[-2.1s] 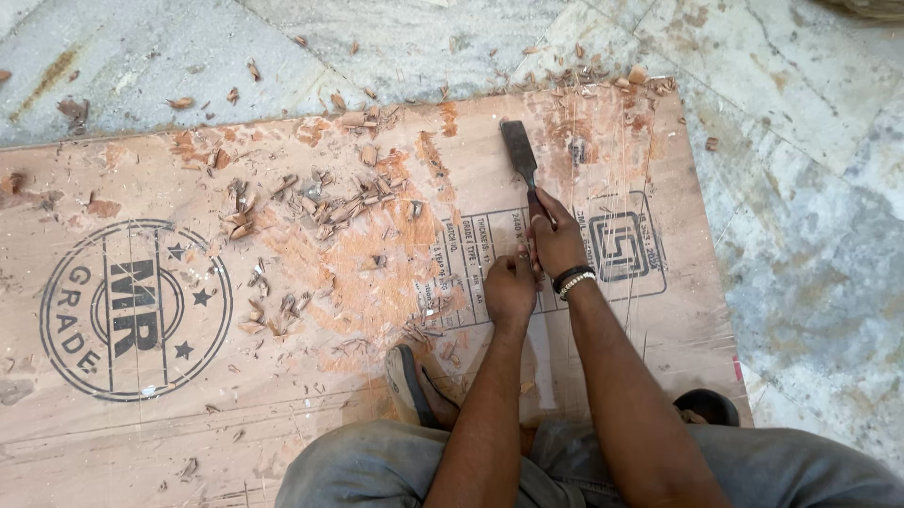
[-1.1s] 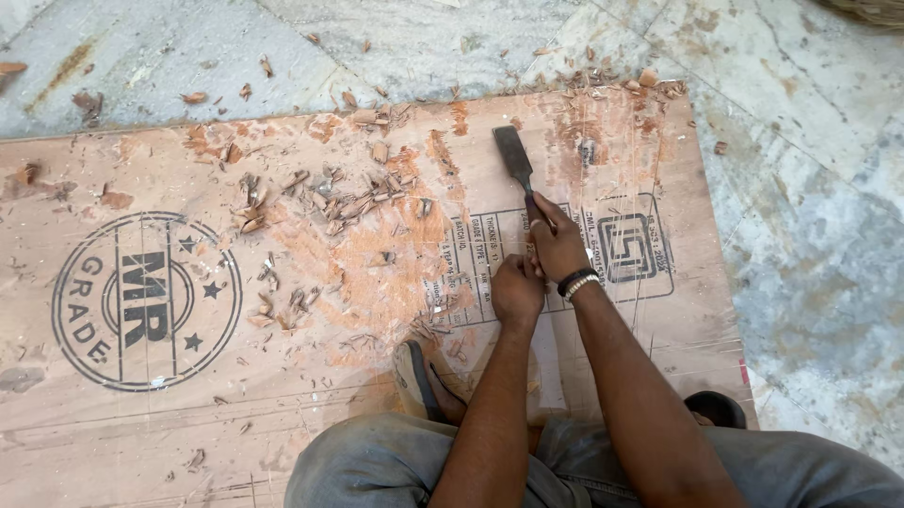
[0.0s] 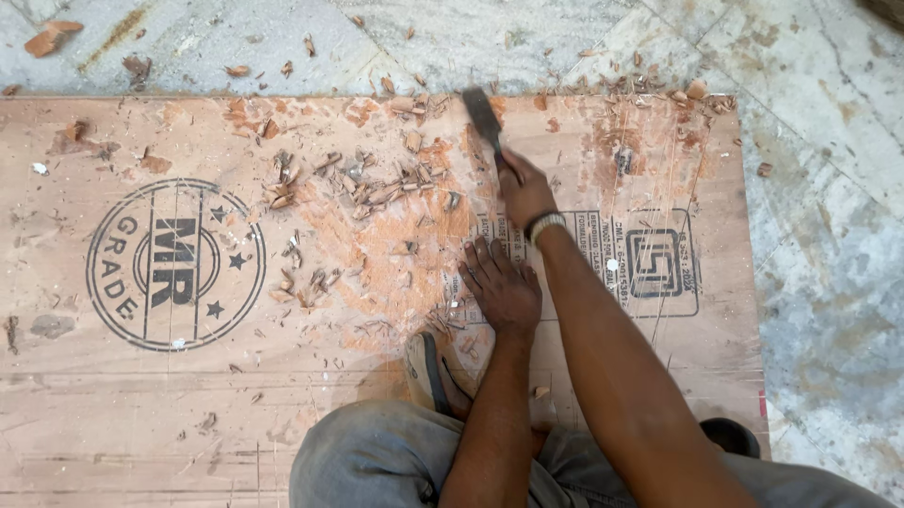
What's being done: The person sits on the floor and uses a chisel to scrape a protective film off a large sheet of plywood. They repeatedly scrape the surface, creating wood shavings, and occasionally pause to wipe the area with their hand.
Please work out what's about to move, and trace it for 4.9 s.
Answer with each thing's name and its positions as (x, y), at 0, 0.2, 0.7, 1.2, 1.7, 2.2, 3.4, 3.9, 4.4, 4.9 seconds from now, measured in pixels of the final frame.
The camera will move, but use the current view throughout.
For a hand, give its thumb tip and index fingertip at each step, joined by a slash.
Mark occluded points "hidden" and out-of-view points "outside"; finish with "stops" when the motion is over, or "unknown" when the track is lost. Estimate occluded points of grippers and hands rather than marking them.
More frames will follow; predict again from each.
wide chisel with dark wooden handle: (497, 150) (500, 165) (499, 176) (491, 186) (477, 177) (462, 181) (428, 175) (419, 172) (419, 195) (407, 200)
right hand: (504, 177)/(505, 153) (508, 194)/(508, 169) (506, 197)/(505, 172) (500, 213)/(498, 186) (488, 204)/(483, 178) (471, 211)/(468, 184) (440, 196)/(434, 170) (432, 199)/(429, 174) (436, 221)/(430, 196) (424, 228)/(420, 202)

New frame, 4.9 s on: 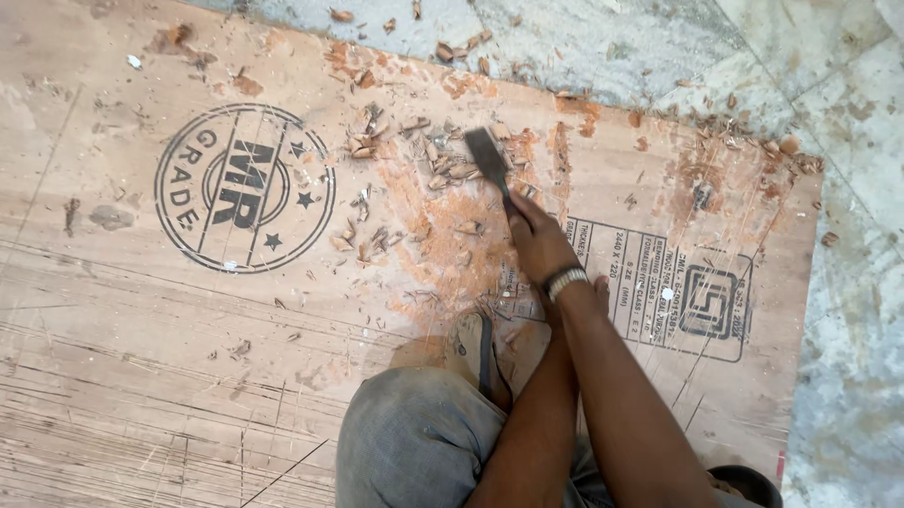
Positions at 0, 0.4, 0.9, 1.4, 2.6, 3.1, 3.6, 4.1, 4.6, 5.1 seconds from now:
wide chisel with dark wooden handle: (503, 186) (525, 200) (500, 164) (540, 212) (507, 177) (490, 161) (522, 228) (533, 231) (507, 210) (499, 191)
left hand: (588, 285)/(568, 260) (568, 277)/(556, 261) (592, 294)/(573, 267) (597, 302)/(574, 258) (596, 294)/(575, 259) (603, 302)/(583, 267) (597, 295)/(580, 264) (592, 287)/(572, 260) (608, 293)/(583, 257) (611, 290)/(578, 250)
right hand: (514, 217)/(514, 191) (542, 243)/(538, 209) (514, 196)/(514, 174) (560, 249)/(556, 227) (525, 215)/(523, 191) (504, 196)/(504, 172) (549, 266)/(545, 242) (558, 270)/(554, 245) (537, 251)/(531, 227) (524, 233)/(521, 209)

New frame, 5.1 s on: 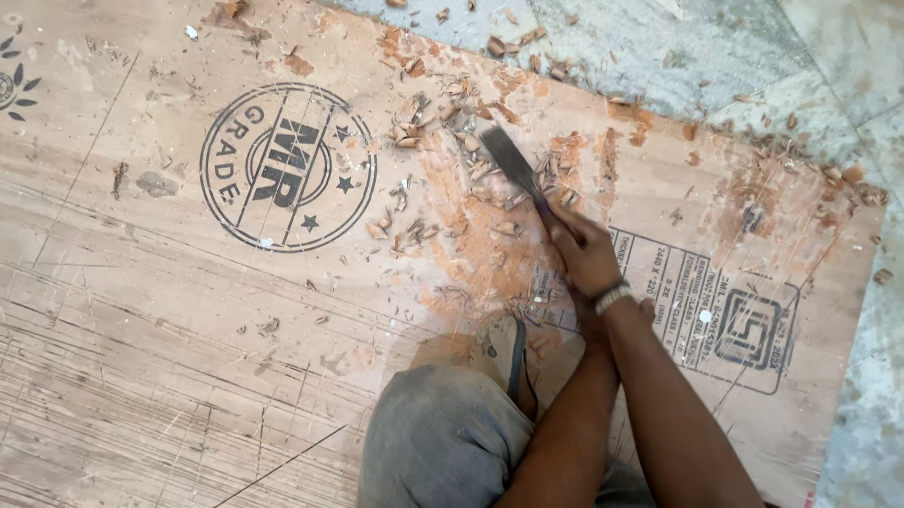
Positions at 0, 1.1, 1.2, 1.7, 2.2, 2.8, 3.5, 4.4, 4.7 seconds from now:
wide chisel with dark wooden handle: (534, 190) (585, 176) (634, 199) (471, 283) (400, 239) (403, 251) (387, 215) (338, 139) (312, 240)
left hand: (635, 303)/(606, 259) (600, 252)/(561, 239) (565, 231)/(528, 217) (237, 326)/(203, 327) (216, 299)/(148, 329) stops
right hand: (556, 237)/(554, 212) (632, 236)/(617, 201) (686, 277)/(669, 224) (541, 349)/(525, 297) (425, 286)/(423, 257) (422, 283)/(418, 255) (417, 256)/(413, 231) (362, 180)/(364, 161) (346, 256)/(336, 237)

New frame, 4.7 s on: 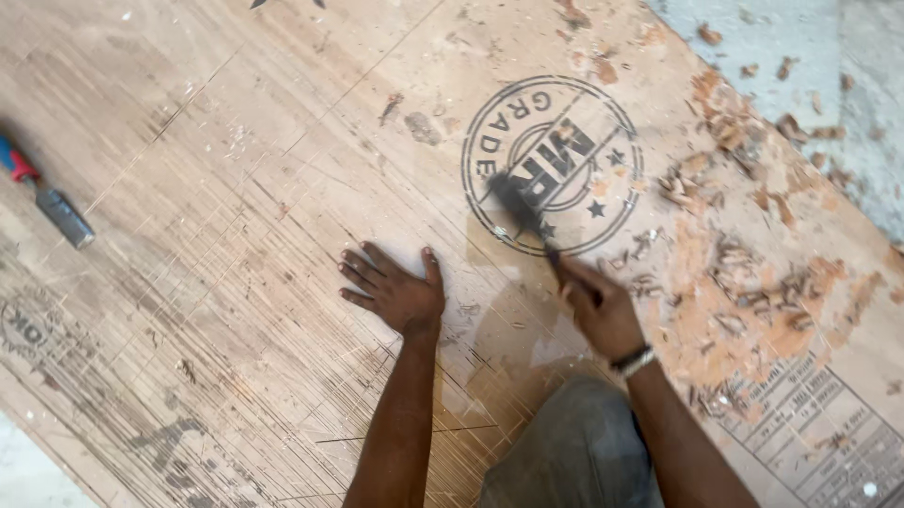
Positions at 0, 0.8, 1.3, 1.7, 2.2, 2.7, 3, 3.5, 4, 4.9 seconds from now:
wide chisel with dark wooden handle: (545, 241) (479, 163) (465, 137) (495, 204) (505, 225) (475, 187) (463, 157) (500, 199) (523, 234) (490, 162)
left hand: (428, 249)/(361, 246) (436, 247)/(370, 244) (442, 243)/(377, 239) (442, 241)/(377, 236) (439, 242)/(370, 239) (441, 241)/(375, 238) (441, 239)/(375, 236) (446, 238)/(380, 235) (444, 239)/(377, 235) (439, 241)/(372, 238)
right hand: (575, 275)/(570, 250) (509, 207)/(507, 183) (494, 183)/(492, 160) (518, 240)/(519, 216) (523, 263)/(522, 232) (495, 227)/(492, 200) (489, 202)/(487, 177) (526, 236)/(526, 209) (544, 268)/(543, 237) (523, 200)/(520, 177)

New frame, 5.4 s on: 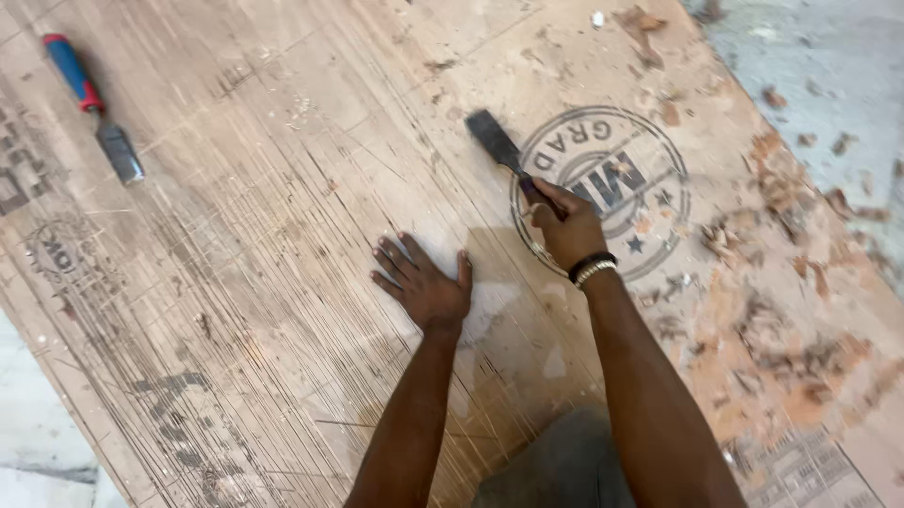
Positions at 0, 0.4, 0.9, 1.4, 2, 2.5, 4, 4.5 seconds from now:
wide chisel with dark wooden handle: (520, 171) (540, 220) (554, 247) (525, 209) (535, 200) (450, 137) (507, 198) (411, 344)
left hand: (460, 245)/(394, 227) (462, 245)/(396, 227) (463, 244)/(396, 228) (465, 244)/(397, 229) (466, 240)/(400, 223) (466, 238)/(400, 220) (477, 209)/(417, 192) (191, 355)/(133, 382)
right hand: (537, 210)/(538, 187) (556, 255)/(561, 233) (569, 275)/(572, 249) (553, 247)/(554, 226) (567, 246)/(566, 223) (473, 177)/(475, 153) (546, 233)/(542, 212) (454, 390)/(451, 351)

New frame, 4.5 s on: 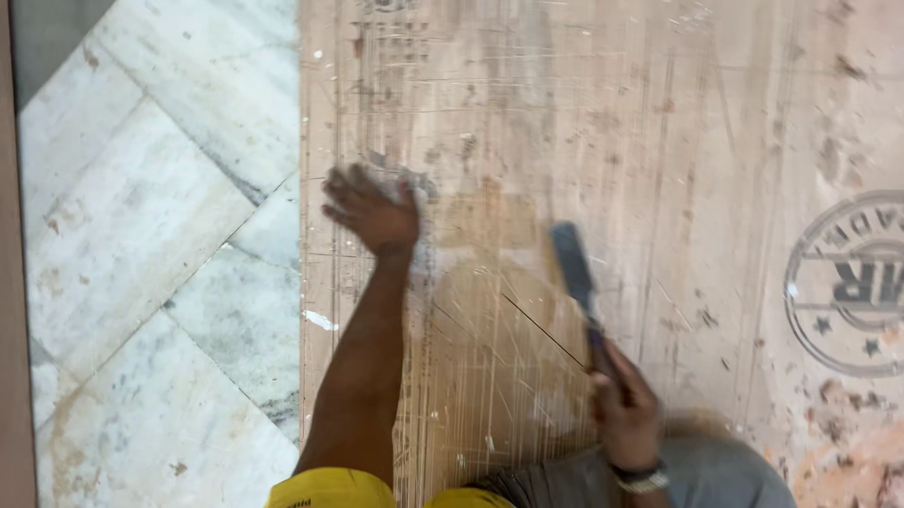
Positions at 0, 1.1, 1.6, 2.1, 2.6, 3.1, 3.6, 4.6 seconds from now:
wide chisel with dark wooden handle: (588, 310) (494, 124) (500, 120) (515, 178) (518, 143) (521, 175) (583, 252) (626, 266)
left hand: (409, 176)/(357, 161) (403, 176)/(355, 158) (404, 176)/(358, 159) (411, 173)/(364, 154) (417, 179)/(371, 157) (420, 180)/(375, 159) (418, 180)/(374, 160) (469, 176)/(413, 174)
right hand: (604, 373)/(615, 341) (505, 182)/(515, 159) (509, 172)/(522, 152) (519, 226)/(535, 201) (519, 193)/(538, 169) (525, 229)/(542, 201) (559, 305)/(573, 289) (597, 325)/(618, 305)

